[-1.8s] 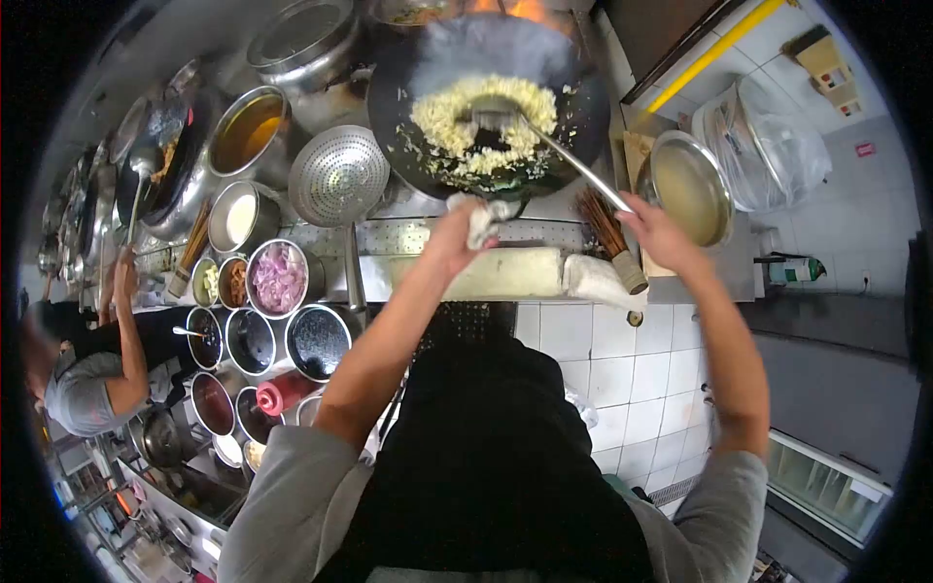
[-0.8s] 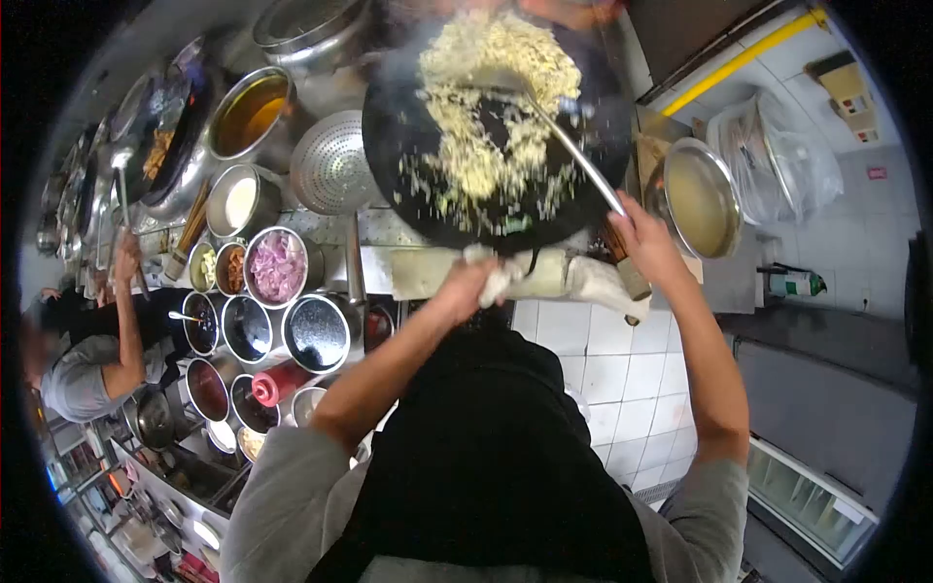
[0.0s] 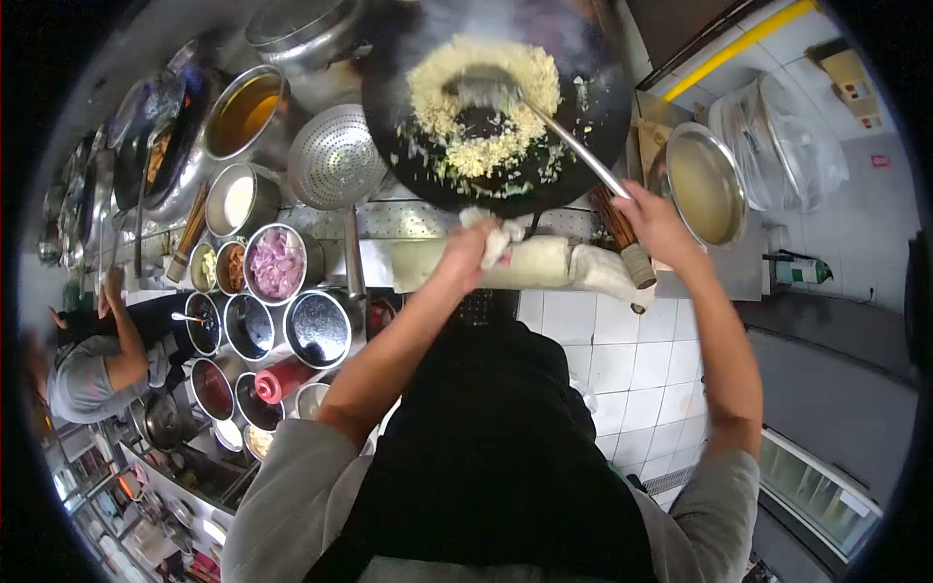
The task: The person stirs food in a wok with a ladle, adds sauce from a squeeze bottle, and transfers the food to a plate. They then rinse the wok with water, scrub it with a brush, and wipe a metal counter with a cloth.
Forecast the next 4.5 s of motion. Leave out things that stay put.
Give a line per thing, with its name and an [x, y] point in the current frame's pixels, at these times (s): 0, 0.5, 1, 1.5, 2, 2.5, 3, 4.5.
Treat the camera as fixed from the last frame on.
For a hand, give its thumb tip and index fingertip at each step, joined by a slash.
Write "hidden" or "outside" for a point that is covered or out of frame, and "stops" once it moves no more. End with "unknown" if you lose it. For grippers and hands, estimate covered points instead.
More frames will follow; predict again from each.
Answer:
black wok: [496, 102] [489, 111] [486, 136] [489, 128] [486, 71] [492, 70] [487, 68] [453, 78]
long metal ladle: [566, 138] [560, 136] [570, 145] [575, 131] [589, 131] [597, 132] [564, 163] [398, 209]
crumpled white cloth: [494, 235] [485, 254] [486, 284] [488, 273] [481, 157] [481, 159] [484, 157] [381, 370]
left hand: [489, 225]/[496, 229] [487, 238]/[493, 244] [487, 267]/[493, 268] [486, 241]/[495, 247] [477, 136]/[488, 145] [479, 138]/[490, 146] [477, 134]/[489, 140] [366, 362]/[380, 350]
right hand: [621, 215]/[620, 194] [620, 214]/[621, 201] [626, 213]/[629, 199] [624, 204]/[628, 189] [602, 195]/[600, 182] [592, 210]/[601, 196] [570, 229]/[579, 212] [435, 240]/[430, 222]

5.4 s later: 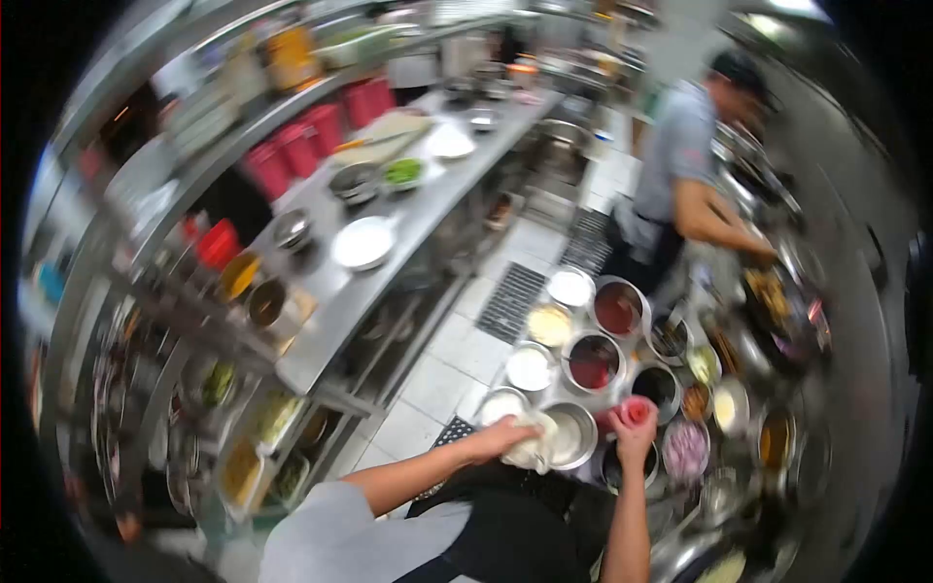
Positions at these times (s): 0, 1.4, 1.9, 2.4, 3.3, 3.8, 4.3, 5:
long metal ladle: [685, 525] [685, 525] [685, 525] [685, 525] [685, 525] [685, 525] [664, 536] outside
crumpled white cloth: [532, 440] [642, 529] [631, 493] [613, 447] [536, 390] [612, 461] [614, 545] outside
red squeeze bottle: [634, 415] outside outside outside [637, 404] [630, 414] stops
left hand: [539, 428]/[543, 432] [655, 519]/[653, 519] [641, 482]/[640, 483] [621, 434]/[623, 438] [533, 387]/[542, 378] [618, 459]/[621, 451] [623, 539]/[622, 544] outside
right hand: [613, 416]/[640, 401] outside outside outside [619, 406]/[648, 394] [673, 524]/[679, 529] [632, 557]/[640, 559] outside

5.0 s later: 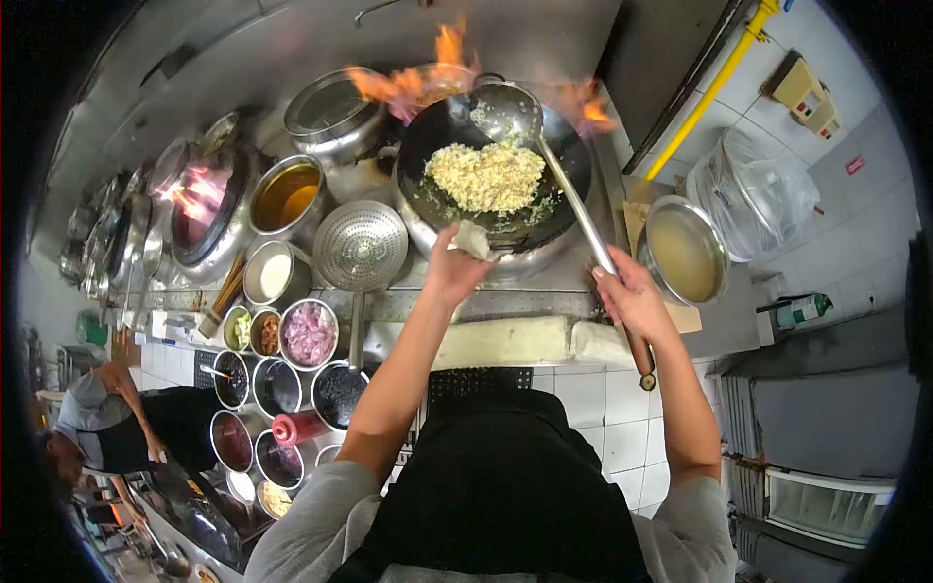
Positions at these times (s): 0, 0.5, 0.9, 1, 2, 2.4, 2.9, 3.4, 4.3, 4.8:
black wok: [496, 169] [492, 173] [502, 203] [501, 193] [487, 234] [486, 234] [492, 203] [497, 177] [486, 222] [486, 215]
long metal ladle: [580, 216] [570, 222] [588, 244] [573, 228] [568, 243] [564, 257] [573, 260] [575, 213] [550, 218] [572, 241]
crumpled white cloth: [471, 240] [490, 248] [490, 280] [499, 294] [495, 356] [493, 353] [495, 303] [514, 280] [496, 340] [495, 339]
left hand: [460, 230]/[480, 232] [497, 233]/[498, 229] [493, 265]/[496, 258] [501, 290]/[505, 286] [496, 333]/[501, 326] [492, 332]/[499, 324] [492, 289]/[502, 288] [505, 280]/[510, 276] [497, 323]/[501, 317] [490, 318]/[495, 314]
right hand: [600, 276]/[597, 253] [616, 258]/[608, 248] [638, 275]/[629, 257] [615, 272]/[612, 251] [619, 288]/[614, 265] [617, 289]/[613, 266] [629, 288]/[621, 265] [623, 251]/[617, 231] [600, 268]/[602, 248] [620, 269]/[617, 250]

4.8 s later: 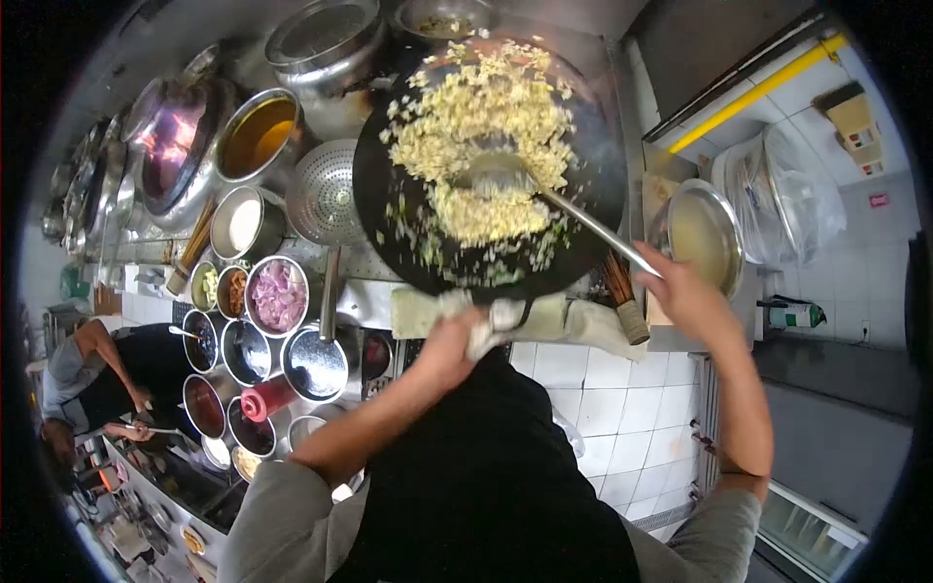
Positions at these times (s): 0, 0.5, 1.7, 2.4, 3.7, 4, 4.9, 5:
black wok: [490, 171] [499, 147] [494, 149] [491, 181] [488, 164] [482, 184] [508, 114] [509, 118]
long metal ladle: [590, 222] [592, 217] [590, 212] [588, 224] [594, 220] [572, 191] [580, 153] [589, 165]
crumpled white cloth: [485, 322] [494, 263] [487, 261] [486, 328] [484, 293] [482, 336] [507, 211] [508, 212]
left hand: [482, 298]/[489, 293] [493, 268]/[501, 264] [490, 260]/[494, 257] [491, 310]/[498, 302] [491, 297]/[496, 290] [483, 318]/[490, 309] [507, 197]/[510, 196] [504, 198]/[507, 197]
right hand: [644, 271]/[642, 245] [655, 264]/[648, 228] [653, 261]/[647, 229] [644, 273]/[642, 241] [664, 271]/[658, 239] [624, 258]/[629, 227] [610, 222]/[612, 188] [630, 217]/[627, 184]

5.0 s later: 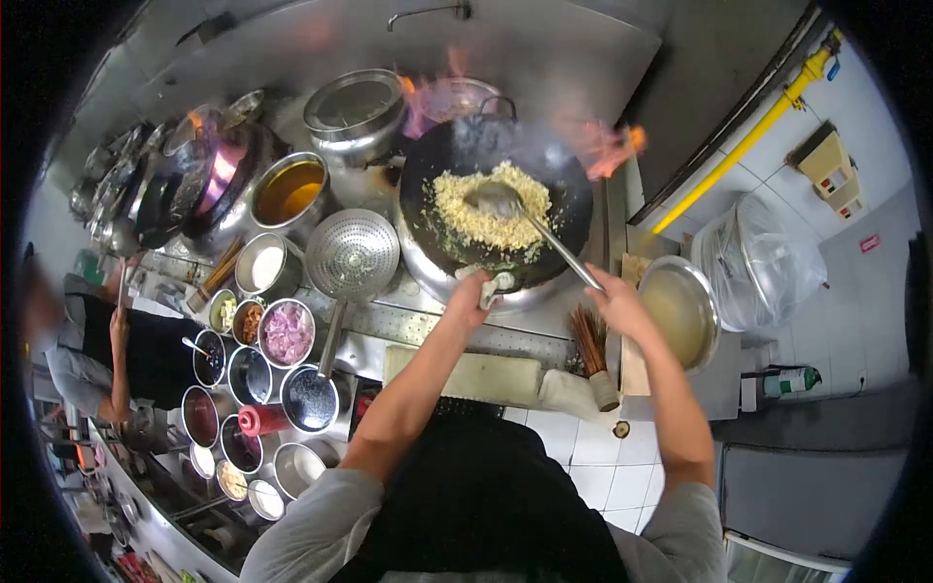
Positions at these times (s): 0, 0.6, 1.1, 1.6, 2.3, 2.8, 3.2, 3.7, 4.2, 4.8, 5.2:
black wok: [496, 204] [471, 256] [477, 249] [490, 224] [483, 242] [490, 226] [489, 227] [493, 225] [485, 237] [477, 255] [479, 238]
long metal ladle: [557, 245] [558, 317] [543, 305] [544, 264] [552, 289] [549, 264] [550, 264] [552, 250] [555, 256] [561, 297] [560, 257]
crumpled white cloth: [490, 286] [462, 379] [464, 343] [470, 330] [458, 338] [466, 322] [462, 325] [471, 339] [466, 361] [452, 369] [456, 362]
left hand: [488, 273]/[491, 272] [456, 363]/[465, 363] [457, 328]/[463, 331] [467, 320]/[473, 323] [452, 323]/[460, 323] [462, 308]/[467, 311] [459, 312]/[464, 314] [471, 329]/[476, 332] [468, 350]/[474, 349] [449, 353]/[459, 351] [460, 337]/[466, 334]
right hand: [592, 289]/[590, 261] [619, 359]/[615, 329] [605, 351]/[599, 324] [585, 312]/[585, 287] [608, 331]/[601, 302] [587, 306]/[586, 281] [592, 305]/[592, 281] [586, 310]/[590, 285] [592, 317]/[598, 294] [620, 330]/[616, 302] [589, 326]/[600, 298]

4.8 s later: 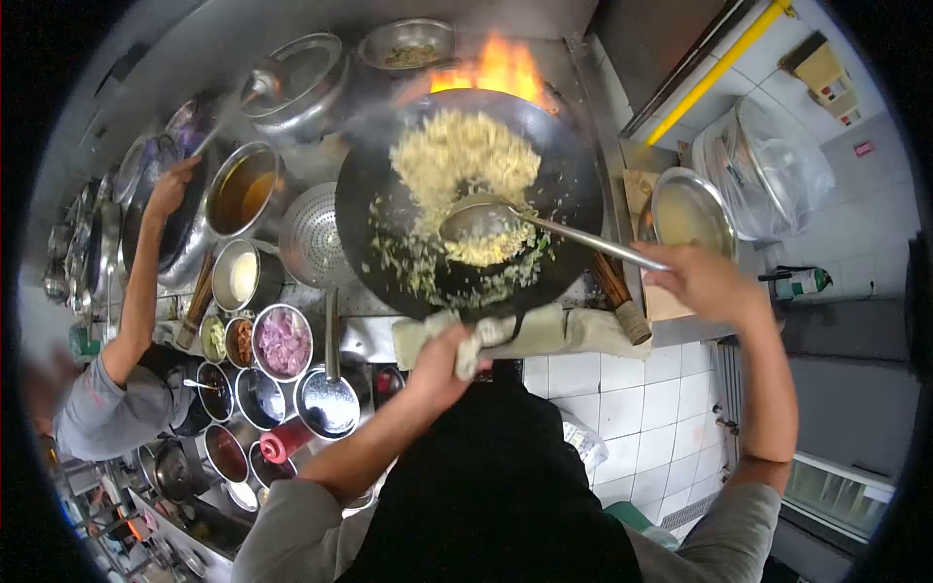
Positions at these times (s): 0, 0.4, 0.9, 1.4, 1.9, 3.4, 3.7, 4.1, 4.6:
black wok: [469, 204] [466, 184] [465, 137] [455, 142] [454, 156] [525, 236] [602, 327] [718, 398] [655, 512]
long metal ladle: [580, 236] [570, 190] [551, 192] [559, 143] [550, 158] [568, 327] [668, 388] [745, 510] outside
crumpled white cloth: [471, 340] [472, 328] [460, 241] [481, 232] [476, 246] [476, 374] [514, 454] [608, 463] [594, 506]
left hand: [463, 324]/[473, 318] [470, 300]/[476, 295] [461, 228]/[471, 221] [478, 218]/[487, 213] [471, 233]/[482, 224] [478, 358]/[480, 353] [516, 443]/[515, 439] [618, 452]/[622, 454] [604, 505]/[605, 506]
right hand: [655, 266]/[643, 233] [618, 266]/[624, 231] [562, 236]/[571, 201] [560, 210]/[578, 179] [557, 203]/[559, 179] [596, 344]/[566, 342] [673, 444]/[688, 409] [710, 553]/[731, 526] outside

